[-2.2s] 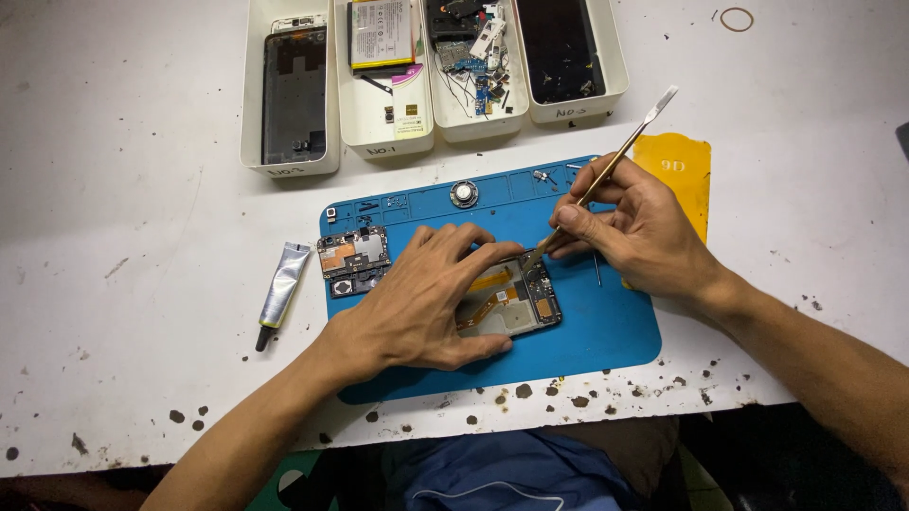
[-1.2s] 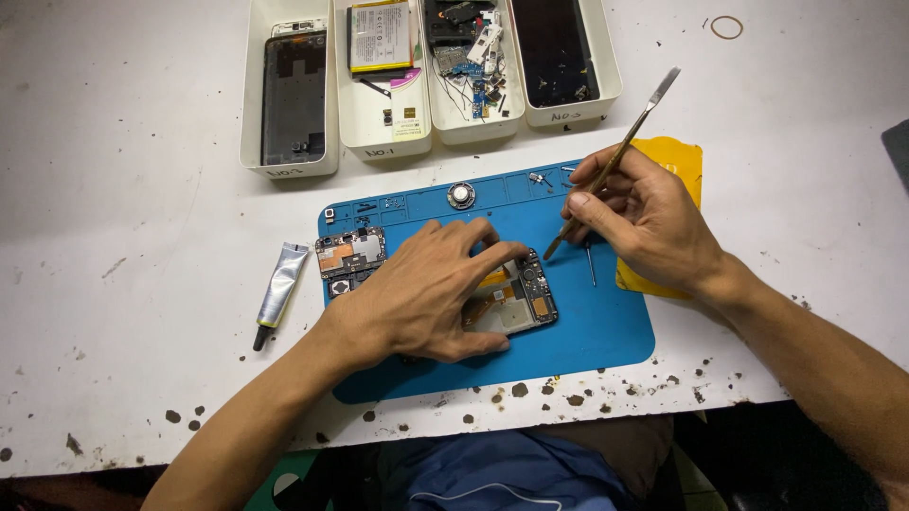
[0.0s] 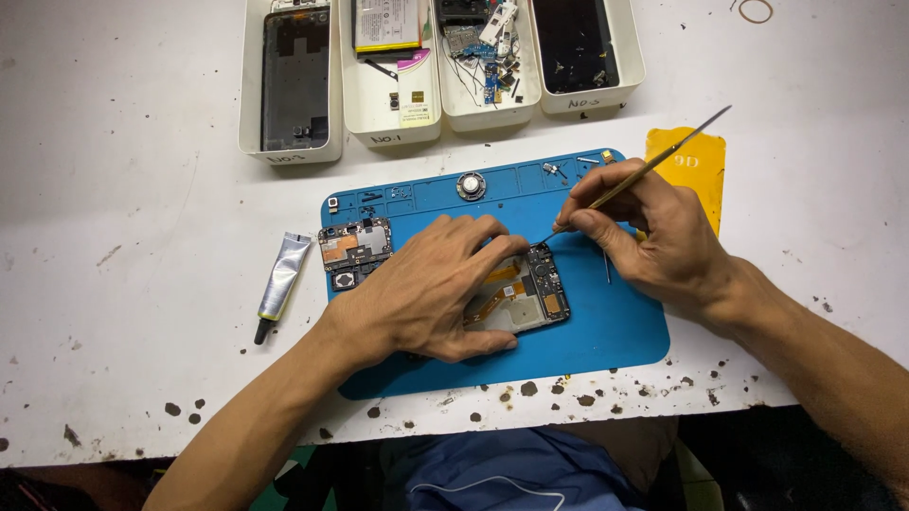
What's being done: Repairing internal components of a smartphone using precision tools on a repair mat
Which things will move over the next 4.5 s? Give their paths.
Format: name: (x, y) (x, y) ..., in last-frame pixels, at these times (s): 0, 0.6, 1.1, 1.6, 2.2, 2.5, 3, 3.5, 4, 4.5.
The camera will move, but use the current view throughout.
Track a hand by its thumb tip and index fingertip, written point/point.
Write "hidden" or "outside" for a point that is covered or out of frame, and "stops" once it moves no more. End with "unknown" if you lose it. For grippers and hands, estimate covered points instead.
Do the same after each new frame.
brass double-ended pry tool: (635, 175) (595, 281) (682, 164) (777, 268) (750, 148) (738, 51) (668, 105) (657, 117) (631, 130) (630, 118)
left hand: (513, 349)/(526, 247) (511, 348)/(521, 254) (513, 349)/(523, 249) (516, 330)/(527, 225) (527, 278)/(504, 218) (499, 236)/(490, 243) (491, 229)/(475, 240) (475, 212)/(470, 232) (470, 208)/(479, 243) (480, 217)/(460, 261)
right hand: (573, 220)/(578, 195) (568, 275)/(552, 262) (623, 215)/(620, 204) (675, 277)/(681, 265) (699, 186)/(657, 183) (716, 79)/(644, 126) (674, 106)/(594, 147) (663, 105)/(616, 137) (599, 141)/(592, 146) (604, 155)/(584, 167)

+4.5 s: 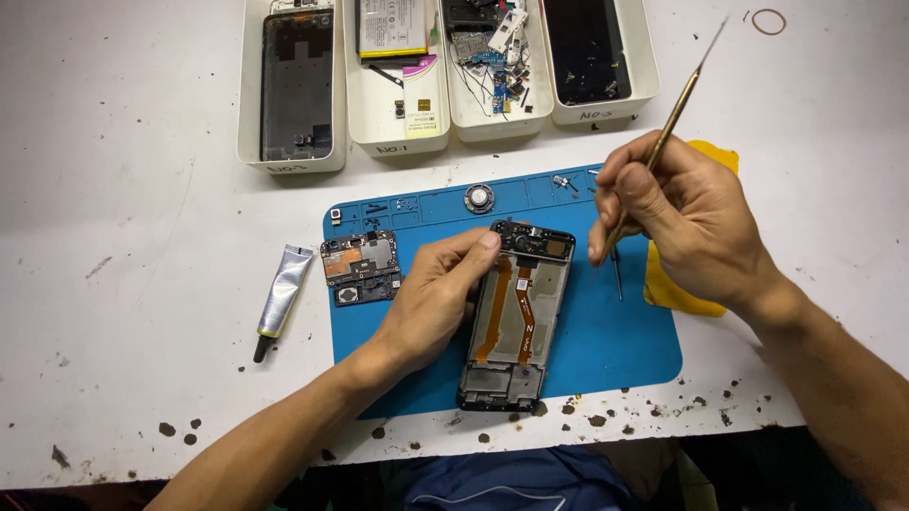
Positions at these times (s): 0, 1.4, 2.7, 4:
brass double-ended pry tool: (660, 145) (522, 233) stops
opened smartphone frame with orange flex cables: (516, 317) (503, 316) (493, 345) (494, 346)
left hand: (492, 236)/(471, 282) (485, 226)/(489, 270) (507, 245)/(474, 288) (513, 247)/(489, 294)
right hand: (624, 177)/(600, 187) (573, 235)/(566, 208) (539, 266)/(505, 254) (523, 274)/(543, 279)

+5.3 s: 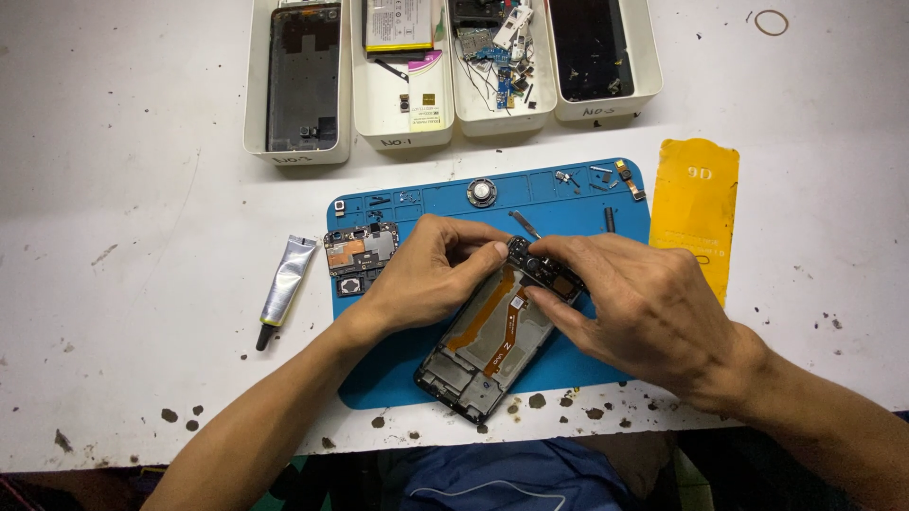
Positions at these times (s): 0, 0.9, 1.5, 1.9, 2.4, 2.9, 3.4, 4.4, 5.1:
brass double-ended pry tool: (527, 226) (527, 226) (527, 226) (527, 226) (527, 226) (595, 286) (709, 128) (655, 138) (597, 167)
left hand: (505, 245)/(526, 261) (513, 250)/(533, 264) (514, 254)/(535, 262) (514, 252)/(531, 269) (510, 247)/(522, 257) (501, 241)/(516, 240) (509, 252)/(525, 253) (515, 256)/(531, 261) (519, 264)/(540, 267)
right hand: (529, 292)/(538, 247) (531, 265)/(537, 215) (534, 261)/(545, 200) (537, 261)/(540, 196) (604, 262)/(601, 240) (606, 297)/(604, 307) (648, 180)/(659, 152) (609, 195)/(599, 150) (575, 218)/(560, 195)

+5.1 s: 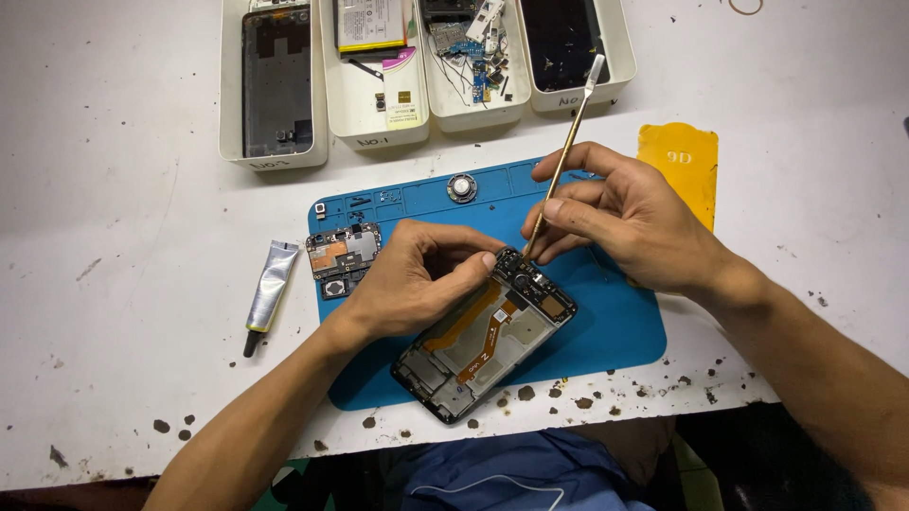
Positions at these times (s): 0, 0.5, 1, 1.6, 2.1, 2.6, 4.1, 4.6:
left hand: (494, 258)/(517, 260) (496, 261)/(515, 267) (497, 260)/(513, 269) (496, 259)/(512, 268) (491, 252)/(508, 256) (491, 253)/(509, 260) (482, 240)/(503, 246) (487, 241)/(504, 246)
right hand: (547, 210)/(532, 187) (544, 213)/(525, 186) (537, 226)/(520, 193) (538, 227)/(522, 192) (548, 206)/(532, 182) (541, 219)/(527, 193) (547, 207)/(547, 184) (551, 215)/(548, 187)

